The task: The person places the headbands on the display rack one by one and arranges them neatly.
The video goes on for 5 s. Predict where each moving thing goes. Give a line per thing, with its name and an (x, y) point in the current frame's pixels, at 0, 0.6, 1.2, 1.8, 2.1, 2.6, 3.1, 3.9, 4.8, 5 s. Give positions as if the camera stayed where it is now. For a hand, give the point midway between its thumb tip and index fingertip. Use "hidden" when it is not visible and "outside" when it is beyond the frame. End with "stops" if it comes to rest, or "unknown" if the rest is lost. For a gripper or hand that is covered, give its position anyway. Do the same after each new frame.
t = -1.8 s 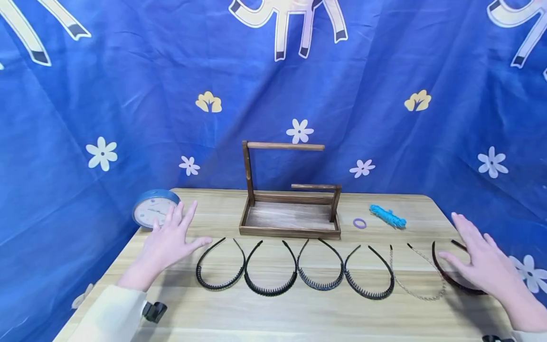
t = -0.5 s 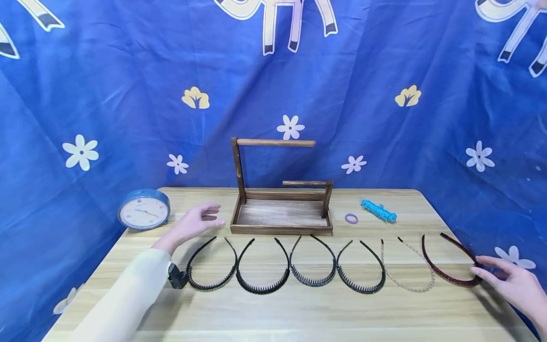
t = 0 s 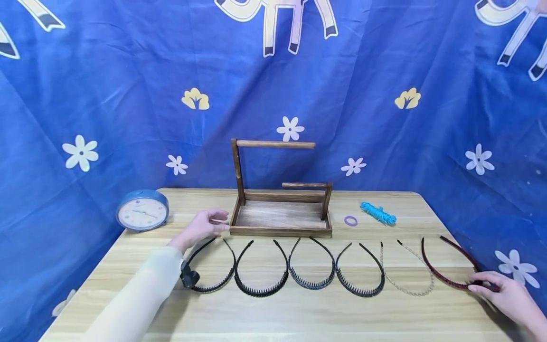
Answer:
dark red toothed headband: (452, 283) (452, 284) (452, 257) (441, 239) (432, 229) (415, 213) (401, 196) (377, 161) (349, 142) (343, 139)
right hand: (457, 284) (454, 290) (453, 269) (446, 251) (436, 241) (418, 225) (398, 207) (371, 169) (341, 146) (334, 144)

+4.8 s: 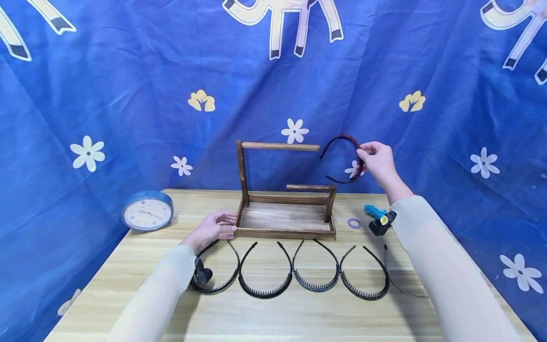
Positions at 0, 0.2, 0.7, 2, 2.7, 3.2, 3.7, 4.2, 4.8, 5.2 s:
dark red toothed headband: (354, 144) (349, 142) (333, 142) (280, 154) (261, 162) (259, 162) (256, 162) stops
right hand: (345, 148) (338, 146) (321, 143) (265, 143) (242, 142) (239, 144) stops

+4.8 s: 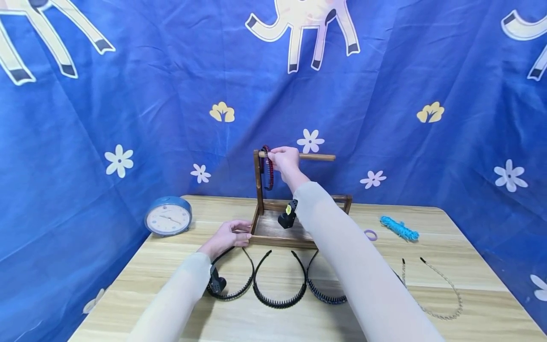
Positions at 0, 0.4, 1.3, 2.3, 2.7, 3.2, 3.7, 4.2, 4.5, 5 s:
right hand: (254, 152) (256, 153) (276, 167) (324, 204) (358, 220) (403, 251) (428, 280) (431, 304) (434, 311) (440, 318)

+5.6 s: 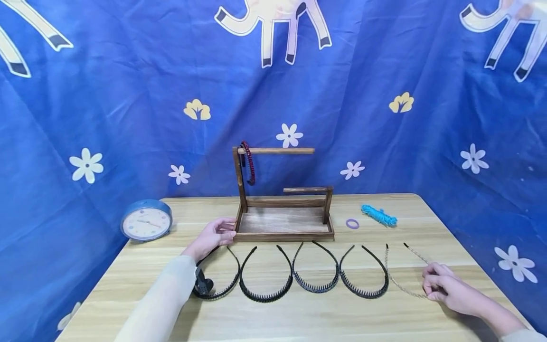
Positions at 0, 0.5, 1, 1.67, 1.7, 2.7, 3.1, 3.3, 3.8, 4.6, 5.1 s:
thin pale wavy headband: (416, 294) (413, 285) (413, 266) (420, 237) (419, 235) (408, 208) (397, 193) (389, 182) (370, 161) (343, 138) (322, 139)
right hand: (416, 299) (415, 288) (410, 275) (411, 248) (411, 246) (400, 217) (387, 199) (377, 189) (357, 165) (328, 139) (308, 139)

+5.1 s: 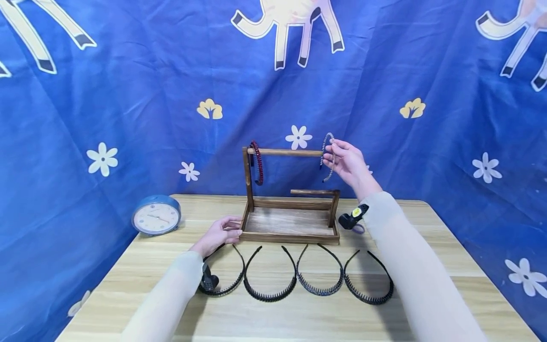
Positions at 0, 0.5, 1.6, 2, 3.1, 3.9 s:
thin pale wavy headband: (332, 142) (306, 149) (274, 162) (274, 164) (269, 167) (267, 166)
right hand: (317, 142) (292, 145) (257, 151) (257, 153) (252, 153) (274, 161)

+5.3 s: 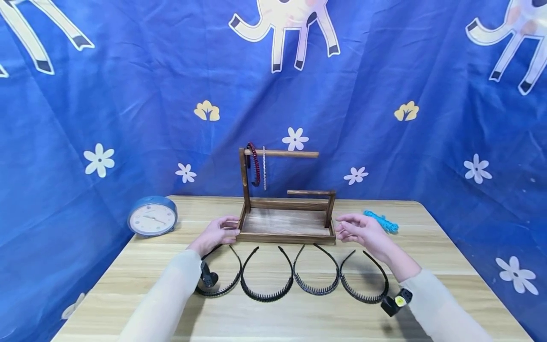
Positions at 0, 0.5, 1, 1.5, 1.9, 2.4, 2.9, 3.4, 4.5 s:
black toothed headband: (365, 298) (365, 298) (365, 298) (365, 298) (365, 298) (365, 289) (366, 279) (367, 269) (362, 247)
right hand: (326, 223) (357, 246) (368, 272) (361, 295) (364, 303) (364, 297) (365, 292) (365, 283) (357, 259)

